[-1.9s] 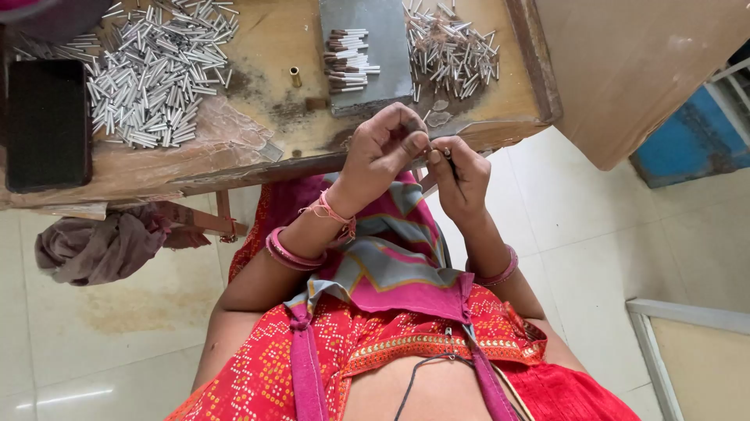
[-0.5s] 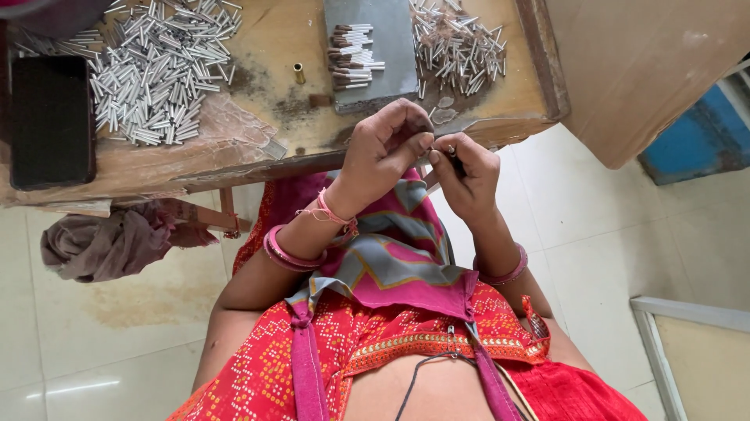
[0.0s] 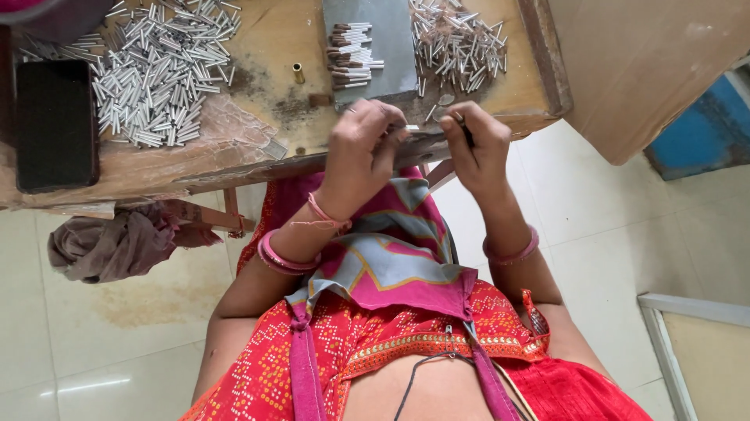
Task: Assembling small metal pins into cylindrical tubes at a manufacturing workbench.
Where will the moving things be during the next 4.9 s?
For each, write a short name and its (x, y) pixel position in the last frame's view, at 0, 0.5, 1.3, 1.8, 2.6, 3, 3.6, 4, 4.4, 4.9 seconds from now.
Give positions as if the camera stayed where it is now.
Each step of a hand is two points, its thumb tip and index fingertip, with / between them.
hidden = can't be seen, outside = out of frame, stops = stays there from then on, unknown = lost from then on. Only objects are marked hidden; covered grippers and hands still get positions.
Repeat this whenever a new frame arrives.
black metal-tipped hand tool: (465, 131) (452, 127) (431, 143) (441, 153) (444, 165) (453, 169) (437, 99) (451, 109) (448, 99) (440, 133)
silver tube with brown bristles: (408, 127) (354, 90) (354, 90) (354, 90) (354, 90) (354, 90) hidden hidden hidden hidden
silver tube with brown bristles: hidden (429, 116) (417, 125) (410, 126) (420, 150) (423, 152) (379, 106) (376, 71) hidden hidden
silver tube with brown bristles: hidden hidden hidden hidden hidden hidden hidden hidden (421, 77) (416, 112)
left hand: (401, 132)/(399, 121) (410, 125)/(414, 117) (404, 114)/(403, 111) (399, 113)/(398, 107) (416, 141)/(416, 135) (417, 139)/(415, 135) (381, 109)/(373, 101) (377, 74)/(373, 55) (413, 65)/(411, 66) (411, 99)/(407, 94)
right hand: (446, 116)/(448, 117) (433, 129)/(438, 121) (425, 136)/(420, 102) (421, 143)/(417, 127) (420, 155)/(424, 157) (430, 153)/(435, 154) (431, 92)/(425, 81) (435, 103)/(443, 93) (436, 84)/(429, 75) (426, 116)/(422, 81)

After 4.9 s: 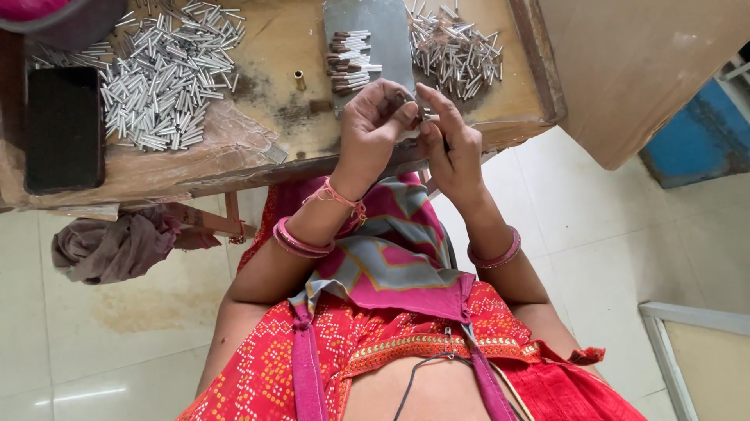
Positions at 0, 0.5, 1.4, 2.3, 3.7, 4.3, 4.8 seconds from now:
black metal-tipped hand tool: (441, 137) (458, 157) (453, 172) (434, 110) (447, 154) (456, 165) (458, 170)
silver tube with brown bristles: (417, 117) (430, 142) (427, 153) (351, 79) hidden hidden hidden
silver tube with brown bristles: hidden hidden hidden hidden (418, 138) (428, 146) (434, 153)
left hand: (413, 105)/(408, 99) (421, 135)/(422, 125) (430, 149)/(424, 145) (355, 77)/(339, 54) (403, 117)/(404, 111) (417, 129)/(417, 133) (430, 148)/(429, 141)
right hand: (427, 120)/(423, 86) (433, 145)/(438, 148) (431, 155)/(435, 155) (429, 104)/(434, 100) (426, 145)/(421, 131) (434, 151)/(438, 153) (435, 157)/(441, 158)

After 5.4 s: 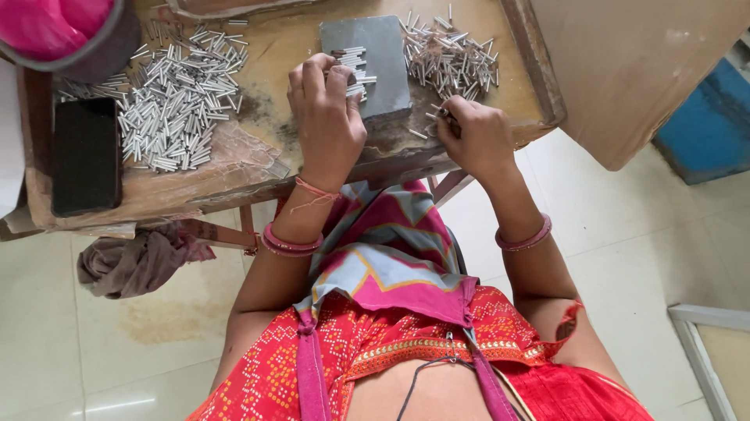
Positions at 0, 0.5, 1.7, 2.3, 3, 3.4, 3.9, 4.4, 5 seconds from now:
black metal-tipped hand tool: (451, 122) (461, 146) (457, 173) (453, 175) (457, 184) (439, 145) (456, 148) (455, 160) (438, 167)
silver tube with brown bristles: hidden (430, 135) (432, 159) (432, 159) (431, 170) (370, 112) hidden hidden hidden
silver tube with brown bristles: hidden hidden hidden (418, 129) (418, 129) (415, 132) (428, 135) (430, 150) (422, 153)
left hand: (358, 98)/(349, 76) (422, 125)/(421, 125) (427, 156)/(430, 147) (428, 157)/(427, 148) (431, 156)/(425, 155) (374, 114)/(364, 108) (423, 135)/(421, 129) (422, 150)/(423, 141) (416, 143)/(413, 140)
right hand: (439, 117)/(447, 112) (434, 138)/(440, 134) (436, 161)/(439, 162) (433, 164)/(435, 164) (436, 171)/(437, 171) (427, 134)/(428, 128) (432, 139)/(439, 133) (437, 146)/(436, 148) (426, 156)/(422, 125)

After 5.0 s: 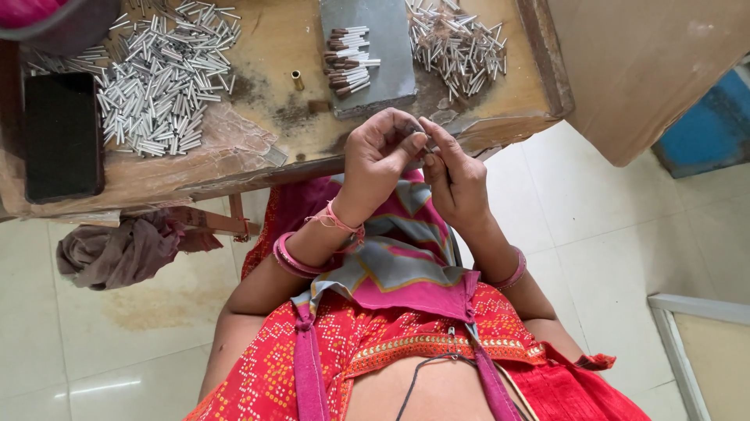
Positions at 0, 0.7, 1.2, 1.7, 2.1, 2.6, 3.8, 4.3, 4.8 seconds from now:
black metal-tipped hand tool: (443, 163) (461, 172) (457, 171) (468, 154) (455, 106) (451, 116) (464, 150) (455, 163) (457, 165)
silver tube with brown bristles: (428, 147) (434, 151) (432, 158) (432, 151) (357, 81) hidden hidden hidden hidden
silver tube with brown bristles: hidden hidden hidden hidden hidden (424, 96) (433, 132) (429, 141) (435, 147)
left hand: (420, 137)/(418, 133) (428, 148)/(427, 141) (431, 152)/(428, 142) (423, 150)/(419, 141) (358, 86)/(354, 70) (421, 90)/(420, 85) (422, 122)/(423, 118) (421, 128)/(421, 123) (429, 135)/(426, 133)
right hand: (431, 150)/(428, 118) (437, 154)/(442, 155) (436, 156)/(438, 159) (446, 141)/(451, 144) (451, 103)/(457, 97) (436, 98)/(432, 89) (441, 138)/(446, 139) (433, 151)/(435, 148) (431, 153)/(438, 144)

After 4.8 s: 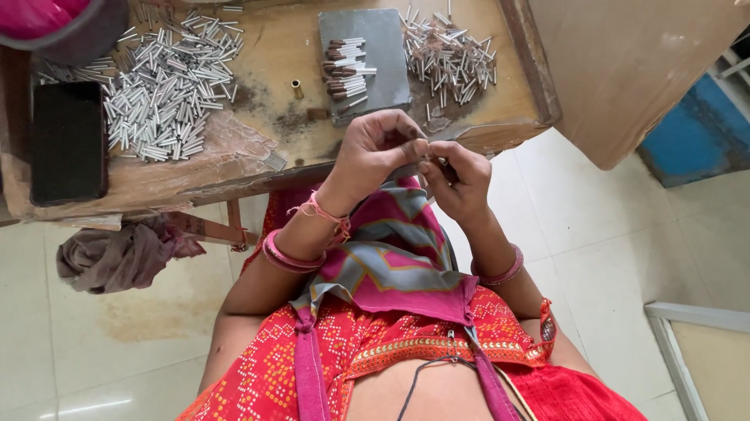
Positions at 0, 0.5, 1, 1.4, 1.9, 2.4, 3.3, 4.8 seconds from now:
black metal-tipped hand tool: (448, 171) (449, 172) (437, 124) (450, 131) (424, 139) (432, 155) (452, 160) hidden
silver tube with brown bristles: (427, 153) (424, 154) (357, 83) hidden hidden hidden hidden hidden
silver tube with brown bristles: hidden hidden (422, 111) (424, 125) (409, 122) (418, 138) (428, 146) hidden
left hand: (420, 142)/(417, 141) (423, 144)/(417, 141) (357, 81)/(351, 72) (419, 121)/(411, 110) (403, 113)/(401, 111) (409, 130)/(406, 128) (420, 142)/(418, 135) (377, 90)/(380, 81)
right hand: (422, 159)/(429, 151) (430, 157)/(432, 158) (427, 118)/(435, 115) (422, 125)/(430, 121) (421, 135)/(411, 112) (419, 146)/(416, 112) (432, 147)/(433, 150) (431, 110)/(434, 102)

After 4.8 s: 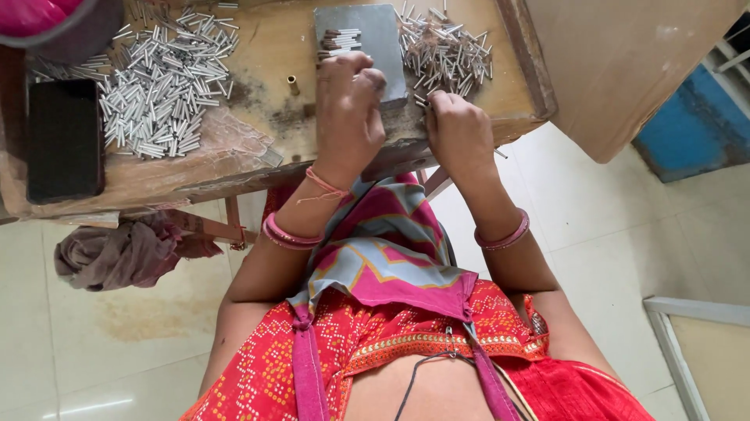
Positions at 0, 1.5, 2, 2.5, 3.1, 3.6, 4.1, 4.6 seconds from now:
black metal-tipped hand tool: hidden (435, 147) (452, 158) (469, 121) (452, 127) (419, 136) (423, 148) (432, 157)
silver tube with brown bristles: (421, 101) (408, 125) (421, 146) (394, 123) (349, 93) hidden hidden hidden
silver tube with brown bristles: hidden hidden hidden hidden (419, 120) (403, 120) (404, 132) (409, 133)
left hand: (372, 89)/(375, 80) (396, 113)/(396, 107) (412, 133)/(409, 131) (392, 133)/(391, 120) (410, 118)/(403, 106) (393, 107)/(391, 104) (396, 121)/(393, 118) (401, 128)/(403, 123)
right hand: (428, 109)/(431, 101) (417, 137)/(409, 122) (427, 150)/(430, 151) (452, 111)/(448, 120) (426, 123)/(430, 119) (411, 130)/(404, 107) (407, 139)/(406, 102) (415, 148)/(414, 124)

